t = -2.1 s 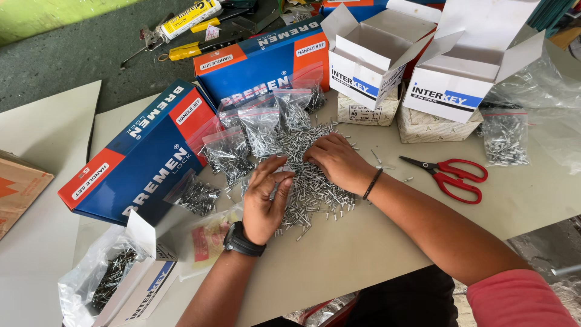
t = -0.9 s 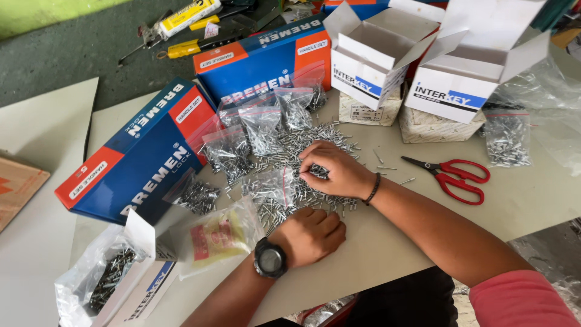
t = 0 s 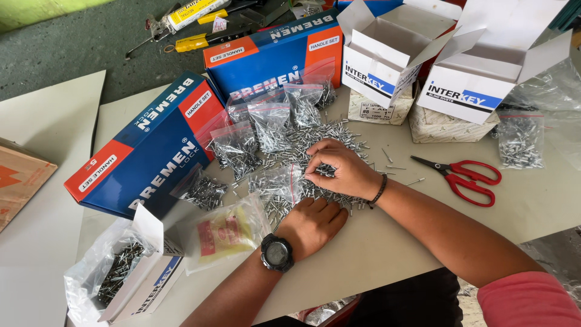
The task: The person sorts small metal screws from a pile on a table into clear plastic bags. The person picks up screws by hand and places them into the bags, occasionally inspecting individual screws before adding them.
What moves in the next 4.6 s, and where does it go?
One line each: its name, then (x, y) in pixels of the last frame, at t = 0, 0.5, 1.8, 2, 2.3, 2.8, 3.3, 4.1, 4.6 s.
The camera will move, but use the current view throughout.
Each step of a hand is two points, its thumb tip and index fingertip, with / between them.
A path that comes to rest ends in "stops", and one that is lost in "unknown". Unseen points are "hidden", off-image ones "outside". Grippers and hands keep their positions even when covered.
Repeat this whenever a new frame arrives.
clear zip bag with red seal: (276, 184) (276, 184) (276, 184) (276, 184) (276, 184) (276, 176) (279, 168) (262, 155) (263, 161)
left hand: (339, 216)/(341, 214) (331, 204)/(339, 196) (275, 162)/(273, 161) (276, 162)/(279, 162) (309, 183)/(310, 190) (309, 194)/(306, 194) (287, 180)/(282, 180) (279, 168)/(272, 162) (309, 186)/(309, 183)
right hand: (309, 175)/(310, 171) (323, 163)/(323, 144) (311, 170)/(311, 167) (310, 175)/(309, 171) (319, 154)/(316, 148) (319, 159)/(319, 148) (315, 161)/(315, 152) (312, 162)/(313, 153) (317, 171)/(319, 155)

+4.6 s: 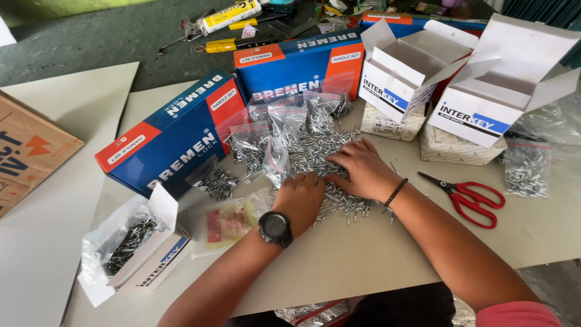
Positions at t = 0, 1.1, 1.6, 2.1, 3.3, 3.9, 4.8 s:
clear zip bag with red seal: (276, 162) (276, 162) (276, 162) (276, 162) (302, 138) (304, 139) (291, 131)
left hand: (317, 190)/(318, 187) (270, 150)/(261, 160) (261, 141)/(246, 159) (254, 142)/(265, 130) (290, 143)/(295, 131) (297, 143)/(298, 142) (328, 194)/(329, 175)
right hand: (327, 176)/(330, 162) (323, 139)/(324, 139) (310, 118)/(311, 114) (279, 135)/(277, 130) (321, 125)/(306, 117) (314, 127)/(306, 130) (331, 160)/(329, 151)

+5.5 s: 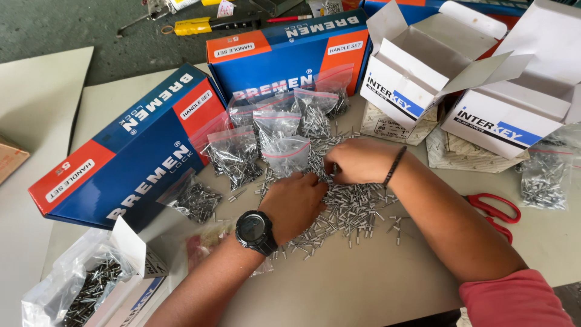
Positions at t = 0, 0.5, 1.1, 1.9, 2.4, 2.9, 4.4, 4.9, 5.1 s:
small bunch of silver rivets: hidden hidden (255, 150) (268, 159) (247, 145) hidden (275, 173) (241, 149) (245, 150)
small bunch of silver rivets: hidden hidden (313, 133) (314, 140) (328, 118) (322, 127) hidden (303, 130) (294, 139)
left hand: (320, 201)/(319, 194) (317, 188)/(315, 193) (271, 143)/(269, 145) (281, 150)/(285, 149) (275, 135)/(274, 135) (280, 145)/(283, 144) (283, 175)/(292, 168) (258, 143)/(263, 138) (259, 144)/(265, 136)
right hand: (331, 174)/(333, 172) (333, 155)/(330, 155) (299, 136)/(295, 129) (298, 138)/(287, 131) (313, 124)/(307, 117) (310, 125)/(302, 119) (333, 155)/(335, 156) (311, 120)/(300, 119) (298, 136)/(290, 132)

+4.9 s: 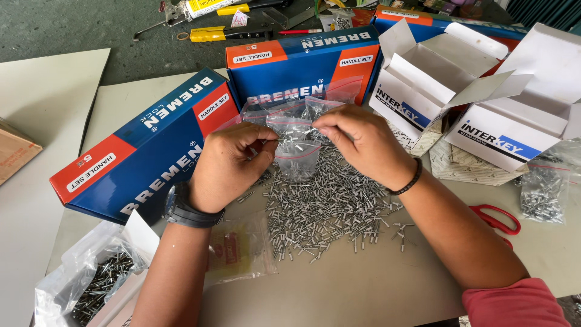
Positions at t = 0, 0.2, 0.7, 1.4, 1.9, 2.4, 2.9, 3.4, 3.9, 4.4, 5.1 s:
small bunch of silver rivets: (316, 133) (307, 141) (322, 148) (326, 138) (317, 142) (324, 146) (325, 139) (320, 138) (317, 122) (319, 127) (323, 135)
left hand: (273, 143)/(278, 138) (274, 144)/(280, 137) (276, 145)/(281, 137) (268, 135)/(273, 130) (268, 135)/(273, 130) (281, 141)/(285, 137) (269, 137)/(275, 134) (282, 142)/(285, 136) (275, 135)/(279, 133) (270, 135)/(275, 131) (284, 147)/(288, 141)
right hand: (324, 124)/(314, 122) (311, 138)/(303, 134) (305, 147)/(303, 137) (319, 132)/(311, 132) (312, 140)/(305, 137) (306, 146)/(305, 133) (312, 137)/(310, 132) (306, 137)/(302, 125) (323, 119)/(316, 116) (307, 137)/(298, 133) (314, 130)/(305, 123)

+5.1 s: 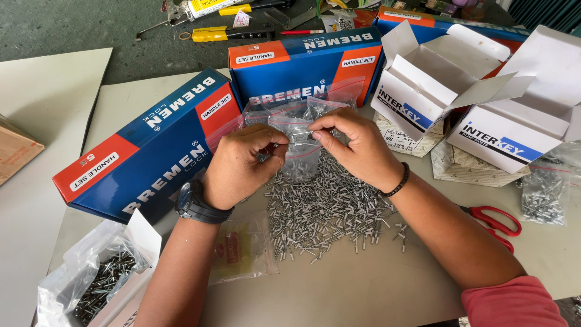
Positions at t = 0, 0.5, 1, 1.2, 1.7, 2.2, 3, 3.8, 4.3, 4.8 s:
small bunch of silver rivets: (325, 134) (321, 140) (318, 145) (327, 130) (320, 139) (313, 137) hidden hidden hidden hidden
left hand: (287, 146)/(290, 141) (280, 148)/(288, 143) (291, 151)/(298, 146) (286, 148)/(291, 140) (278, 147)/(287, 142) (292, 148)/(297, 140) (283, 138)/(284, 126) (294, 143)/(293, 134) (265, 132)/(275, 114) (291, 135)/(294, 133)
right hand: (317, 129)/(307, 123) (311, 139)/(301, 129) (308, 145)/(300, 138) (319, 135)/(312, 126) (312, 140)/(303, 129) (306, 147)/(300, 130) (320, 129)/(320, 118) (305, 145)/(297, 138) (323, 128)/(324, 120) (317, 139)/(314, 130)

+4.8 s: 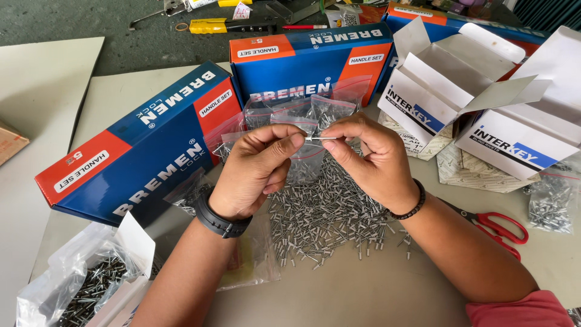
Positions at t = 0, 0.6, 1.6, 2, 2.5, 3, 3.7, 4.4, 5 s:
small bunch of silver rivets: hidden hidden hidden (269, 140) (282, 138) (298, 136) hidden hidden hidden
single silver rivet: (318, 138) (313, 138) (305, 141) hidden hidden hidden hidden hidden hidden
left hand: (298, 138)/(301, 136) (298, 138)/(302, 133) (233, 126)/(232, 114) (261, 134)/(258, 122) (294, 144)/(284, 131) (293, 138)/(284, 123) (286, 130)/(293, 136) (293, 159)/(300, 149) (318, 210)/(317, 209)
right hand: (327, 143)/(324, 133) (326, 142)/(326, 134) (320, 137)/(313, 134) (305, 163)/(295, 156) (295, 169)/(294, 163) (325, 149)/(316, 139) (329, 138)/(329, 132) (314, 136)/(310, 131) (337, 196)/(339, 188)

